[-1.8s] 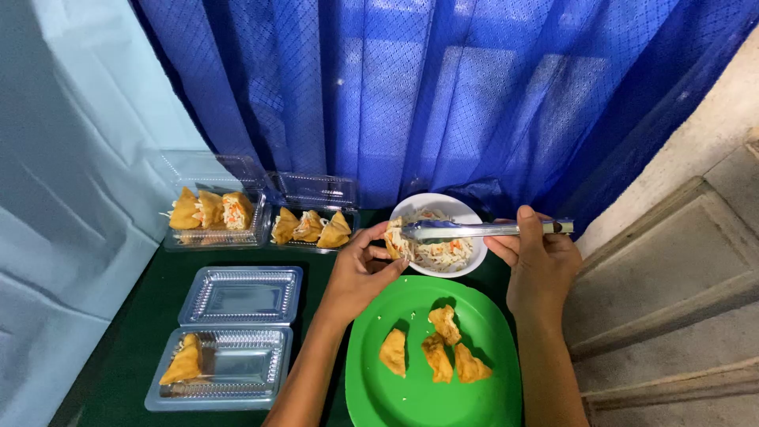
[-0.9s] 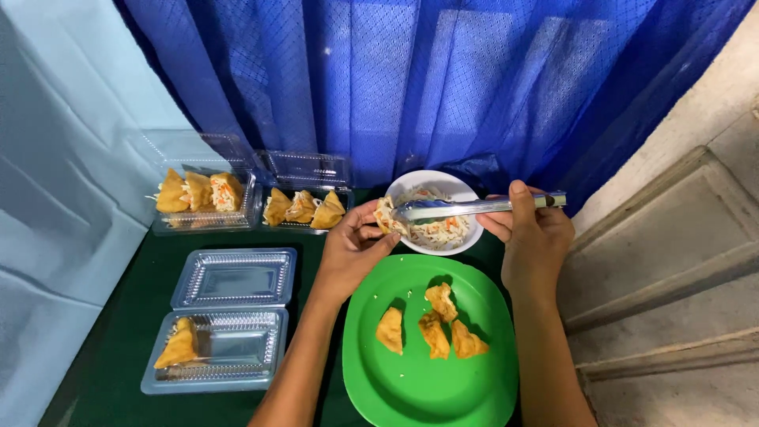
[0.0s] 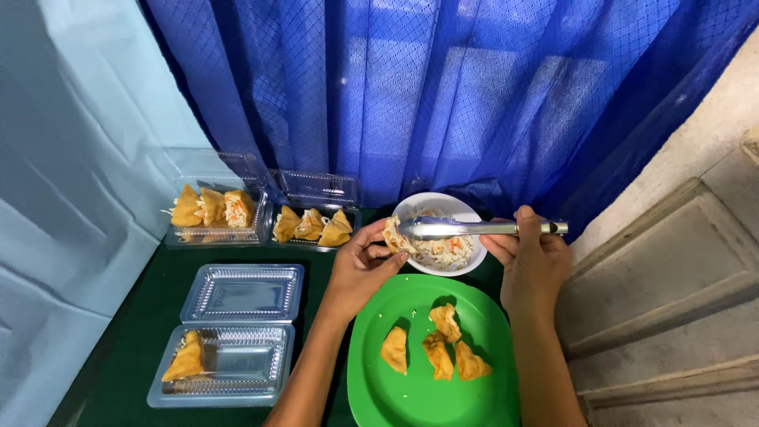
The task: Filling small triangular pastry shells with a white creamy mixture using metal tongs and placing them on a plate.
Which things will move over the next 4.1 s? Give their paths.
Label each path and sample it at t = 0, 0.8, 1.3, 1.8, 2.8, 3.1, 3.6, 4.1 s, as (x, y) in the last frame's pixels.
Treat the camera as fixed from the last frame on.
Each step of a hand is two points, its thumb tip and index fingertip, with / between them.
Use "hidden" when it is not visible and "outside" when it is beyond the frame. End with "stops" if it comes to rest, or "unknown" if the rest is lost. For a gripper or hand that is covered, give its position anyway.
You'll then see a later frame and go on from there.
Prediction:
metal tongs: (482, 228) (497, 222) (476, 230) (501, 228) (502, 224) (519, 222) (510, 222) (505, 222)
triangular fried pastry shell with filling: (396, 236) (391, 233) stops
left hand: (408, 260)/(391, 225) (402, 255)/(385, 222) (395, 250)/(376, 219) stops
right hand: (529, 211)/(520, 221) (547, 209)/(536, 218) (484, 216)/(493, 218) (527, 210)/(532, 212) (542, 208)/(537, 220) (552, 205)/(552, 213) (529, 206)/(534, 215) (518, 210)/(526, 214)

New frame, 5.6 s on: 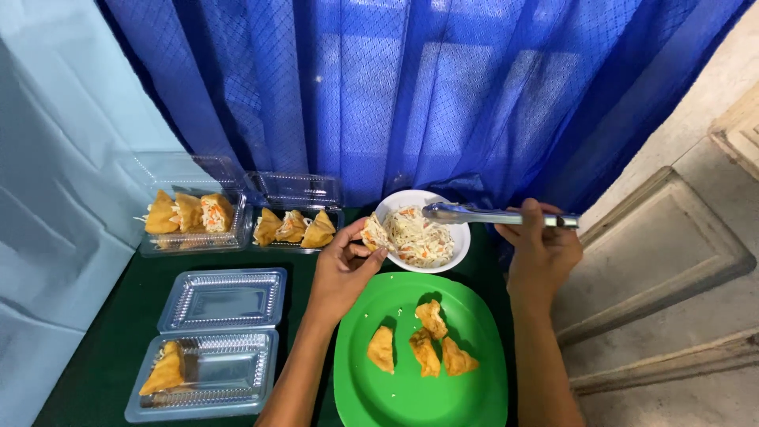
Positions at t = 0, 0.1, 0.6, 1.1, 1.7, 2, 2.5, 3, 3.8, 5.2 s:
metal tongs: (498, 216) (500, 215) (464, 225) (482, 225) (482, 228) (475, 231) (483, 231) (485, 229) (488, 222) (484, 232)
right hand: (535, 201)/(528, 209) (544, 200)/(534, 210) (508, 207)/(500, 217) (531, 206)/(519, 219) (525, 206)/(516, 220) (516, 212)/(510, 226) (526, 209)/(519, 222) (533, 206)/(525, 220) (535, 205)/(529, 214) (522, 207)/(517, 215)

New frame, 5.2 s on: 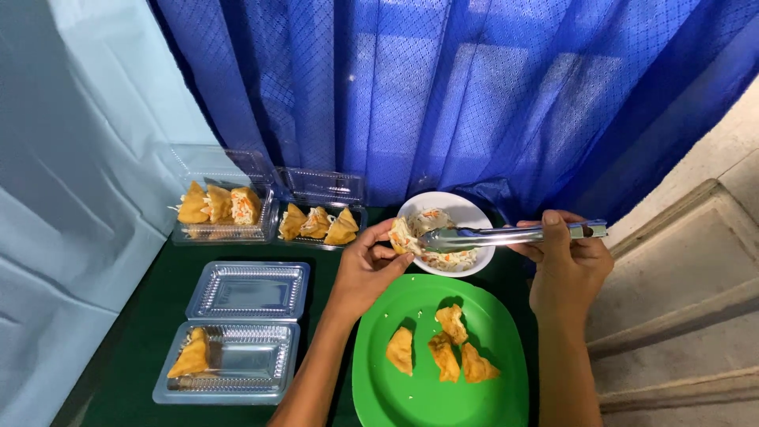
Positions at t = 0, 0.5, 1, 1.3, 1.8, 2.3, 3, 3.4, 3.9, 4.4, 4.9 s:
metal tongs: (512, 236) (517, 236) (526, 228) (493, 230) (520, 229) (486, 230) (503, 230) (492, 226) (495, 235) (526, 228) (503, 221)
right hand: (556, 213)/(549, 221) (569, 215)/(558, 219) (576, 210)/(571, 219) (495, 220)/(513, 219) (530, 217)/(547, 219) (496, 217)/(505, 221) (506, 219)/(522, 222) (495, 219)/(508, 221) (499, 229)/(516, 228) (543, 215)/(550, 222) (511, 213)/(523, 214)

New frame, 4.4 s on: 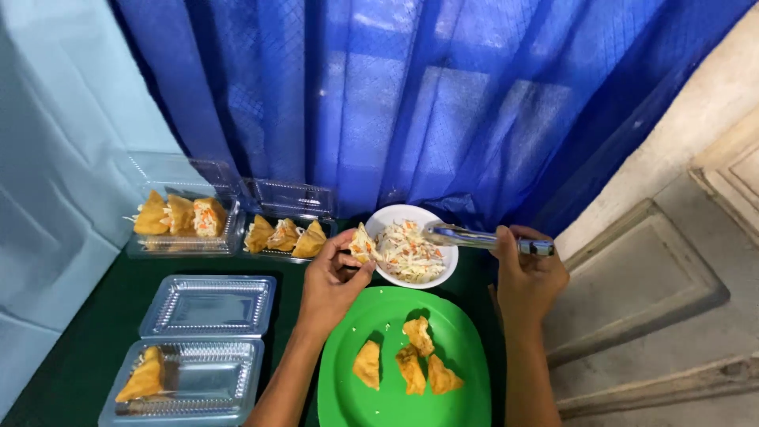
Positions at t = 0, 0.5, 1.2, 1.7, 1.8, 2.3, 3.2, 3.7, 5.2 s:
metal tongs: (486, 240) (466, 233) (473, 239) (458, 245) (463, 243) (449, 246) (459, 244) (455, 246) (479, 227)
right hand: (501, 227)/(508, 233) (472, 225)/(484, 226) (517, 226)/(504, 239) (493, 229)/(491, 234) (507, 229)/(500, 235) (488, 229)/(481, 240) (504, 225)/(494, 235) (488, 229)/(485, 237) (499, 215)/(502, 221)

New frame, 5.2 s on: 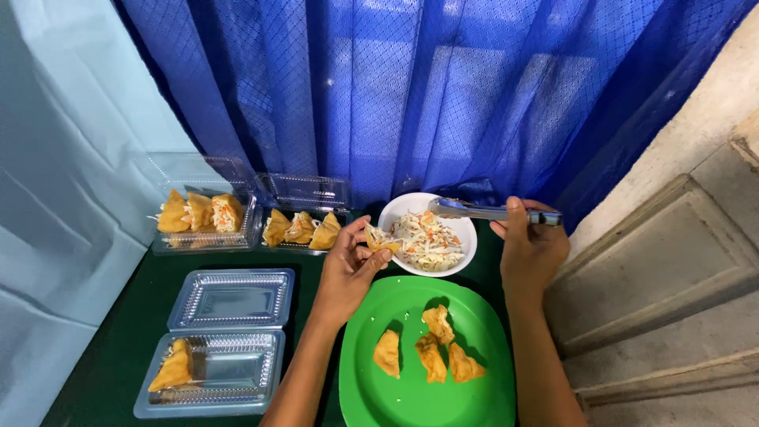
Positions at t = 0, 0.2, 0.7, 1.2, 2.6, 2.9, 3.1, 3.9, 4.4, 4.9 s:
metal tongs: (493, 212) (501, 212) (502, 216) (509, 217) (470, 229) (470, 230) (475, 230) (477, 231) (478, 231) (473, 235)
triangular fried pastry shell with filling: (381, 241) (381, 240) (379, 240) (380, 240) (382, 245) (380, 247) (383, 249) (385, 249) (385, 255) (388, 259)
left hand: (389, 253)/(370, 222) (388, 253)/(369, 220) (388, 254)/(370, 221) (387, 253)/(370, 221) (395, 259)/(378, 217) (393, 262)/(382, 221) (395, 263)/(381, 220) (396, 265)/(380, 224) (391, 264)/(388, 235) (392, 267)/(388, 238)
right hand: (514, 199)/(518, 205) (530, 197)/(529, 205) (529, 200)/(531, 209) (544, 202)/(539, 210) (514, 212)/(507, 220) (509, 211)/(505, 213) (523, 212)/(515, 212) (519, 213)/(512, 215) (528, 212)/(517, 215) (515, 213)/(509, 215)

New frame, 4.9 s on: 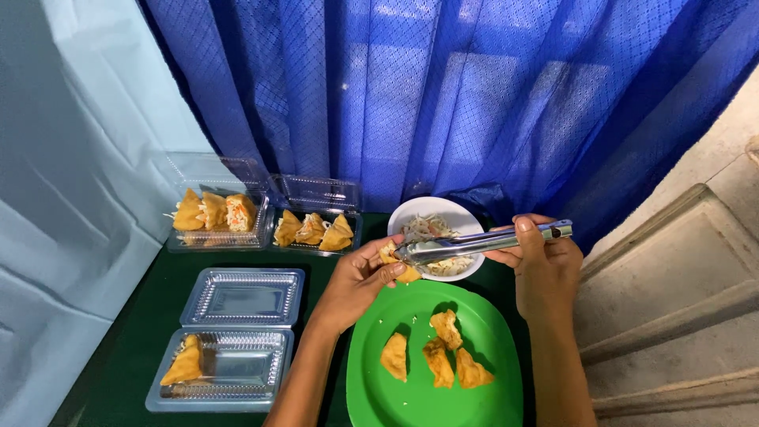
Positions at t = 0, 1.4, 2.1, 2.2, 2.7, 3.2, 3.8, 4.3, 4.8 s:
metal tongs: (484, 242) (487, 243) (492, 236) (491, 236) (484, 241) (498, 235) (503, 237) (489, 241) (484, 241)
triangular fried pastry shell with filling: (398, 263) (393, 255) (395, 250) (395, 249) (393, 252) (394, 249) (394, 247) (394, 251) (393, 254)
right hand: (527, 221)/(520, 223) (527, 223)/(522, 225) (546, 219)/(535, 223) (540, 221)/(530, 224) (526, 222)/(523, 223) (558, 223)/(547, 222) (552, 220)/(543, 226) (535, 222)/(526, 227) (530, 221)/(522, 225)

